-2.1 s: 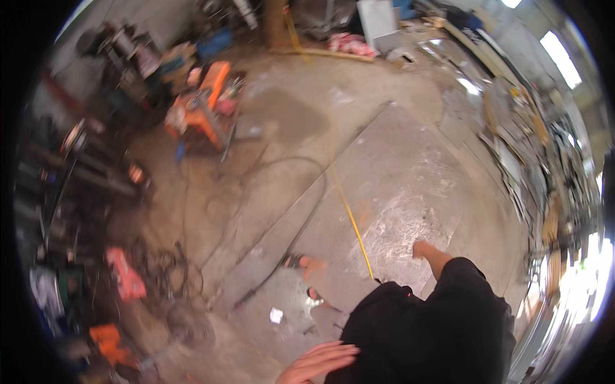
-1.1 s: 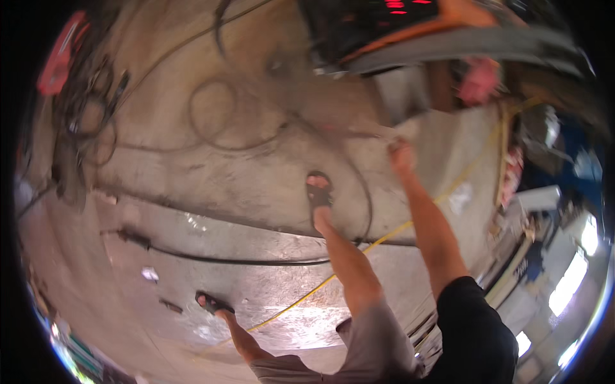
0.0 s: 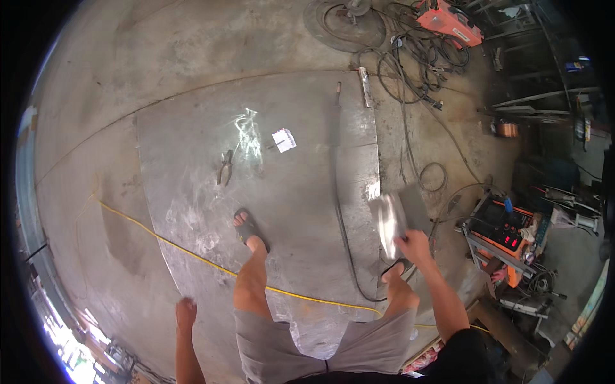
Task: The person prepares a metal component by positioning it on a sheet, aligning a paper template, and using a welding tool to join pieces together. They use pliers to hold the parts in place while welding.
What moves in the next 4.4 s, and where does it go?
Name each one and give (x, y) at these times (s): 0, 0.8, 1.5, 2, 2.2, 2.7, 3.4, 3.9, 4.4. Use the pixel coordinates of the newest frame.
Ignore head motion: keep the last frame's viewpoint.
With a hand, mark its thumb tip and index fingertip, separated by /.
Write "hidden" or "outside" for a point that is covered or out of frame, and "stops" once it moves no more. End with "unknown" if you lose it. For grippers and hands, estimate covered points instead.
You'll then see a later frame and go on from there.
open sheet-metal tray: (400, 215) (290, 111) (295, 115) (293, 115) stops
left hand: (194, 304)/(191, 301) (267, 150)/(267, 146) (275, 148)/(274, 143) (268, 150)/(268, 146) (267, 149)/(267, 145) (264, 149)/(265, 146) (264, 148)/(265, 145) (269, 147)/(269, 143) (270, 145)/(270, 142)
right hand: (394, 238)/(406, 241) (281, 136)/(287, 136) (281, 141)/(284, 139) (278, 144)/(282, 142) (278, 147)/(281, 143) (289, 141)/(292, 134) (330, 123)/(343, 114) (340, 133)/(352, 128) (282, 146)/(288, 144)

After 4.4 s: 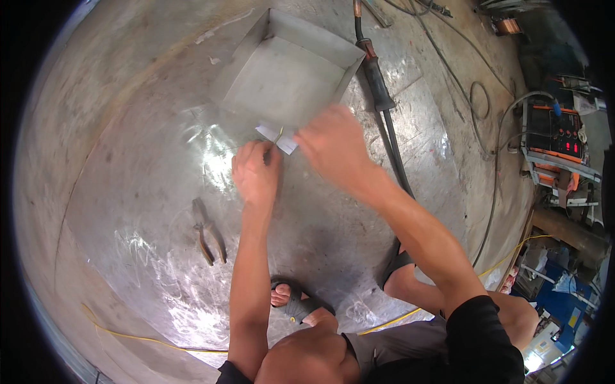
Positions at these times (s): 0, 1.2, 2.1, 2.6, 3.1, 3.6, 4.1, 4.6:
open sheet-metal tray: (288, 75) (255, 42) (255, 42) (255, 42) (255, 42) (255, 42) (255, 42) (259, 69)
folded white airmail envelope: (277, 137) (278, 174) (300, 263) (294, 253) (282, 176) (269, 155) stops
small thin metal rod: (274, 143) hidden (228, 195) (228, 195) (228, 195) (257, 175) hidden hidden
left hand: (271, 148)/(269, 145) (269, 187)/(269, 176) (288, 252)/(289, 247) (281, 255)/(281, 245) (285, 189)/(283, 188) (257, 178)/(254, 173) (263, 171)/(265, 164) (264, 168)/(267, 162)
right hand: (301, 141)/(309, 132) (284, 176)/(282, 162) (298, 260)/(297, 243) (301, 247)/(297, 240) (289, 170)/(289, 167) (275, 150)/(277, 143) (278, 137)/(279, 130) (284, 112)/(295, 109)

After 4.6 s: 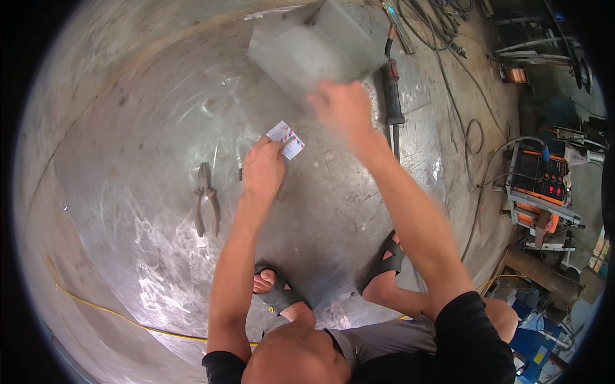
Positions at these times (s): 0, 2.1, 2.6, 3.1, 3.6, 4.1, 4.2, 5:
open sheet-metal tray: (315, 53) (307, 89) stops
left hand: (277, 151)/(281, 145) (274, 161)/(273, 157) stops
right hand: (313, 101)/(323, 102) (350, 164)/(357, 146) (357, 169)/(364, 156) (381, 157)/(389, 144) (384, 156)/(392, 145) (389, 147)/(397, 136) (388, 150)/(395, 139) (382, 161)/(388, 151)

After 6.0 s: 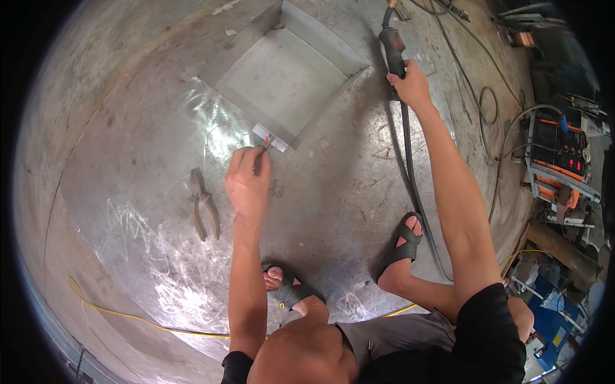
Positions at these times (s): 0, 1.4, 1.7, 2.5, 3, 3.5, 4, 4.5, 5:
pliers: (204, 202) (242, 241) (230, 230) (226, 227) (239, 225) (240, 188) (242, 184) (243, 177) (244, 176)
black MIG welding torch: (395, 58) (348, 235) (339, 217) (346, 200) (376, 193) (376, 193) (368, 194) stops
left hand: (264, 156)/(260, 150) (251, 250)/(253, 236) (240, 244)/(239, 238) (220, 252)/(221, 235) (243, 246)/(236, 237) (245, 212)/(236, 205) (245, 211)/(237, 203) (246, 202)/(238, 196) (249, 205)/(239, 199)
right hand: (388, 74)/(403, 67) (348, 246)/(351, 203) (337, 229)/(340, 200) (338, 217)/(342, 186) (362, 210)/(367, 177) (361, 205)/(371, 173) stops

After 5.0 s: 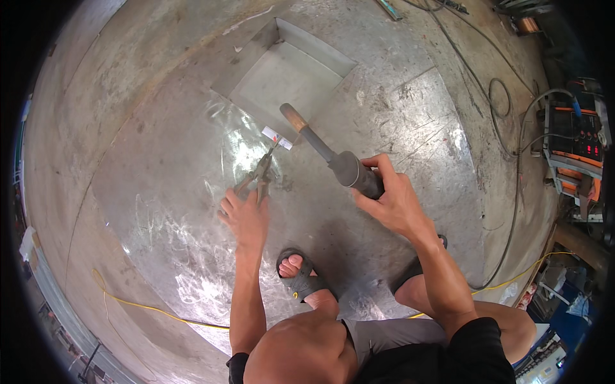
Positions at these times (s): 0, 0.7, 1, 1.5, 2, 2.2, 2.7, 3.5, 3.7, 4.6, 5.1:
pliers: (258, 174) (253, 175) (256, 177) (258, 171) (260, 168) (260, 168) (261, 163) stops
black MIG welding torch: (355, 174) (345, 188) (337, 184) (337, 178) (335, 178) (333, 178) (330, 177) (327, 179) (328, 178) (329, 176) (336, 176)
left hand: (264, 201)/(255, 196) (250, 199)/(235, 172) (251, 200)/(236, 171) (254, 197)/(241, 171) (253, 195)/(242, 171) (253, 189)/(241, 172) (251, 183)/(243, 172) (250, 186)/(243, 174) (251, 185)/(244, 173) (259, 194)/(241, 165) (252, 179)/(244, 172)
right hand: (357, 193)/(367, 164) (351, 206)/(355, 178) (343, 201)/(348, 184) (332, 186)/(341, 185) (329, 184)/(336, 183) (327, 185)/(335, 183) (324, 183)/(332, 181) (323, 185)/(333, 180) (323, 185)/(333, 179) (323, 183)/(330, 174) (329, 184)/(337, 180)

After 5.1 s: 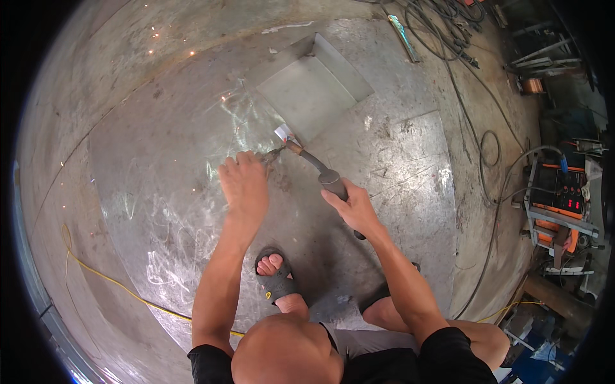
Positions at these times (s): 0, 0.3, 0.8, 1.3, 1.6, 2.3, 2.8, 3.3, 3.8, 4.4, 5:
open sheet-metal tray: (311, 88) (311, 88) (311, 88) (311, 88) (311, 88) (317, 80) (314, 83) (326, 68) (332, 68) stops
folded white airmail envelope: (285, 134) (285, 134) (285, 134) (285, 134) (285, 134) (285, 134) (285, 134) (285, 134) (285, 134) (293, 135) (303, 153)
pliers: (268, 158) (269, 158) (263, 164) (258, 174) (261, 177) (266, 172) (250, 181) (259, 166) (259, 182) stops
black MIG welding torch: (334, 185) (334, 186) (365, 205) (417, 180) (417, 174) stops
small thin metal rod: (283, 148) (283, 148) (282, 147) (285, 142) (285, 142) (285, 142) (285, 142) (285, 142) (285, 142) (286, 135) (295, 167)
left hand: (253, 173)/(248, 164) (256, 172)/(248, 165) (251, 193)/(242, 160) (250, 206)/(241, 173) (256, 207)/(247, 175) (271, 175)/(262, 160) (279, 157)/(276, 153) (265, 161)/(262, 155) (253, 187)/(249, 181) (260, 196)/(255, 188) (257, 203)/(248, 188)
right hand: (324, 193)/(331, 192) (325, 194)/(332, 193) (366, 215)/(374, 197) (410, 185)/(429, 170) (367, 127)/(373, 148) (338, 103)/(337, 114) (334, 105)/(335, 116) (357, 85)/(358, 95) (309, 144)/(310, 138) (302, 142)/(306, 139) (296, 180)/(298, 182)

